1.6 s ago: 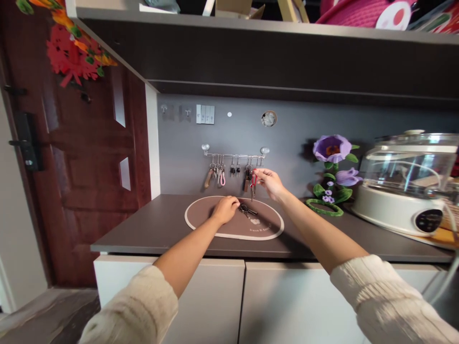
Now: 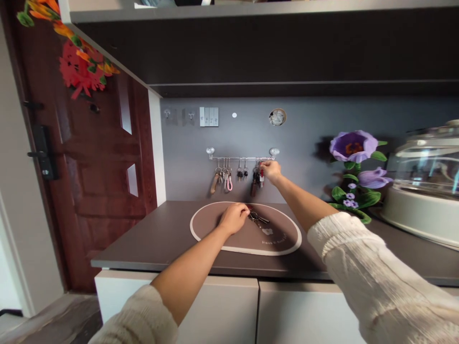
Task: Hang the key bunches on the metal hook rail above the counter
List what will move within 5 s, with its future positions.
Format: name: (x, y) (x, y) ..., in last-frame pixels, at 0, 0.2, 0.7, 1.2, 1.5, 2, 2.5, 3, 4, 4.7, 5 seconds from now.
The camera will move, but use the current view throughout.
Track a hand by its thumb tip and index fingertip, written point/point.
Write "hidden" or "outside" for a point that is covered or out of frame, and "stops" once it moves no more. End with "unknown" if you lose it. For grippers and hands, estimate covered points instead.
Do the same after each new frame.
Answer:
bunch of black and silver keys: (258, 218) (258, 218) (258, 218) (258, 218) (258, 218) (258, 218) (250, 215) (248, 216) (253, 206) (270, 182) (268, 181)
right hand: (260, 167)/(259, 166) (261, 168)/(259, 166) (259, 172)/(260, 166) (259, 181)/(259, 177) (255, 200)/(254, 202) (253, 212)/(252, 214) (250, 207)/(253, 209) (249, 204)/(249, 204) (256, 198)/(256, 200) (269, 172)/(270, 174) (268, 168)/(269, 168)

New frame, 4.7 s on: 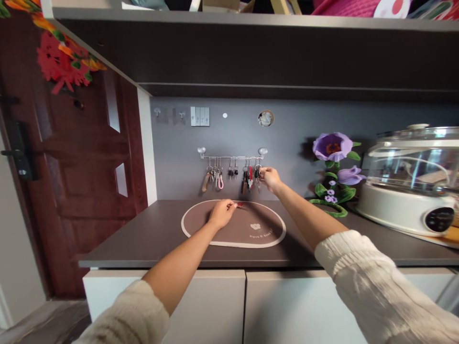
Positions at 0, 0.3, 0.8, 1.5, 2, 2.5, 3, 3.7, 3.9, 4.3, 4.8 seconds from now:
small reddish key: (239, 206) (239, 206) (239, 206) (239, 206) (239, 206) (239, 206) (239, 206) (229, 205) stops
left hand: (236, 205)/(236, 209) (236, 204)/(236, 209) (235, 204)/(236, 208) (235, 204)/(235, 208) (233, 203)/(233, 207) (227, 200)/(228, 204) stops
right hand: (258, 171)/(259, 172) (257, 167)/(258, 167) (258, 170)/(256, 170) (257, 173)/(257, 175) (259, 176)/(259, 173) (241, 199)/(239, 200) (235, 205)/(237, 207) (235, 202)/(234, 204) (234, 202)/(233, 203) (232, 200)/(230, 202) (231, 200)/(232, 202)

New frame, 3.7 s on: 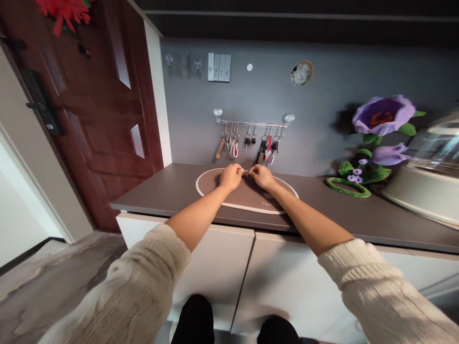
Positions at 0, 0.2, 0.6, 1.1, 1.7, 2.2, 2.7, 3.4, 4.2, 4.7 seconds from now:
small reddish key: (246, 173) (245, 173) (245, 174) (245, 175) (261, 167) (284, 148) (283, 145) (281, 146) (284, 142) (284, 142)
left hand: (241, 169)/(243, 171) (241, 170)/(244, 171) (243, 171)/(245, 173) (242, 169)/(245, 171) (245, 169)/(244, 174) (245, 170)/(244, 176) (245, 170)/(244, 176) (244, 169)/(243, 175) (249, 179)/(241, 150) (242, 187)/(229, 155)
right hand: (250, 172)/(249, 174) (250, 171)/(248, 172) (248, 169)/(246, 171) (247, 169)/(247, 171) (261, 160)/(261, 164) (285, 144)/(286, 147) (288, 136)/(288, 138) (284, 142)/(284, 143) (262, 177)/(277, 152) (266, 191)/(278, 162)

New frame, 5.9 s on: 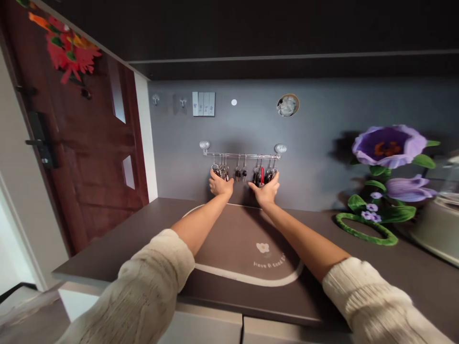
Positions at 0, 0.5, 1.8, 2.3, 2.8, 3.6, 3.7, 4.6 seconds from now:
key bunch with red tag: (263, 176) (267, 177) (225, 224) stops
bunch of black and silver keys: (269, 176) (273, 176) (274, 157) (240, 217) (238, 230) stops
key bunch with brown fob: (217, 172) hidden hidden (221, 211) (206, 217) stops
key bunch with pink loop: (226, 174) hidden hidden (225, 216) (210, 223) stops
key bunch with long dark fob: (256, 177) (262, 176) (266, 168) (249, 210) (255, 238) stops
small black-headed key: (237, 173) (237, 173) (237, 173) (237, 173) (238, 172) (241, 158) (238, 165) hidden
small black-headed key: (245, 173) (245, 173) (245, 173) (245, 173) (244, 171) (247, 156) (244, 163) hidden
right hand: (250, 183)/(278, 173) (265, 181)/(278, 172) (267, 159)/(276, 150) (243, 211)/(241, 194) (233, 175)/(247, 172) (242, 157)/(243, 159) (239, 164)/(240, 166) (260, 213)/(258, 212)

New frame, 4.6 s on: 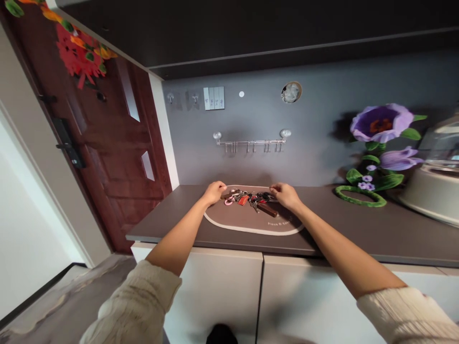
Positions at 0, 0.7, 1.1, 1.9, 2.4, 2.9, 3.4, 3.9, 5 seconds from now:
small silver key on ring: hidden hidden hidden hidden hidden (234, 194) (237, 193) (239, 191) (223, 155)
left hand: (224, 186)/(226, 189) (223, 170)/(220, 192) (219, 176)/(217, 197) (228, 198)/(233, 199) (229, 197)/(228, 200) (230, 190)/(231, 190) (232, 190)/(233, 191) (236, 194)/(235, 194) (219, 183)/(220, 186)
right hand: (270, 190)/(268, 190) (278, 168)/(280, 193) (280, 172)/(282, 196) (243, 192)/(239, 191) (244, 193)/(238, 192) (239, 193)/(239, 190) (243, 188)/(243, 188) (242, 184)/(244, 186) (229, 148)/(228, 150)

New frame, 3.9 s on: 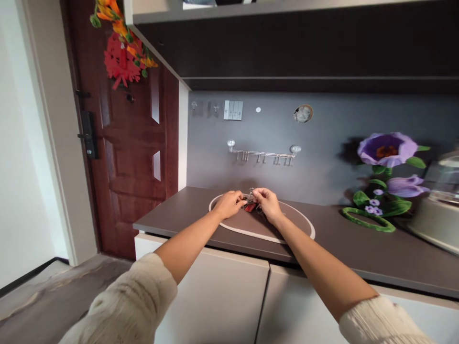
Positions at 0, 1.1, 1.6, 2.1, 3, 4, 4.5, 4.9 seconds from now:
small silver key on ring: (250, 195) (234, 162) (236, 165) stops
left hand: (245, 201)/(243, 201) (228, 188)/(228, 191) (229, 188)/(229, 192) (230, 190)/(230, 193) (238, 200)/(237, 200) (234, 188)/(235, 193) (236, 181)/(239, 186) (236, 181)/(237, 183)
right hand: (253, 190)/(253, 193) (240, 157)/(239, 159) (239, 161)/(237, 162) unknown

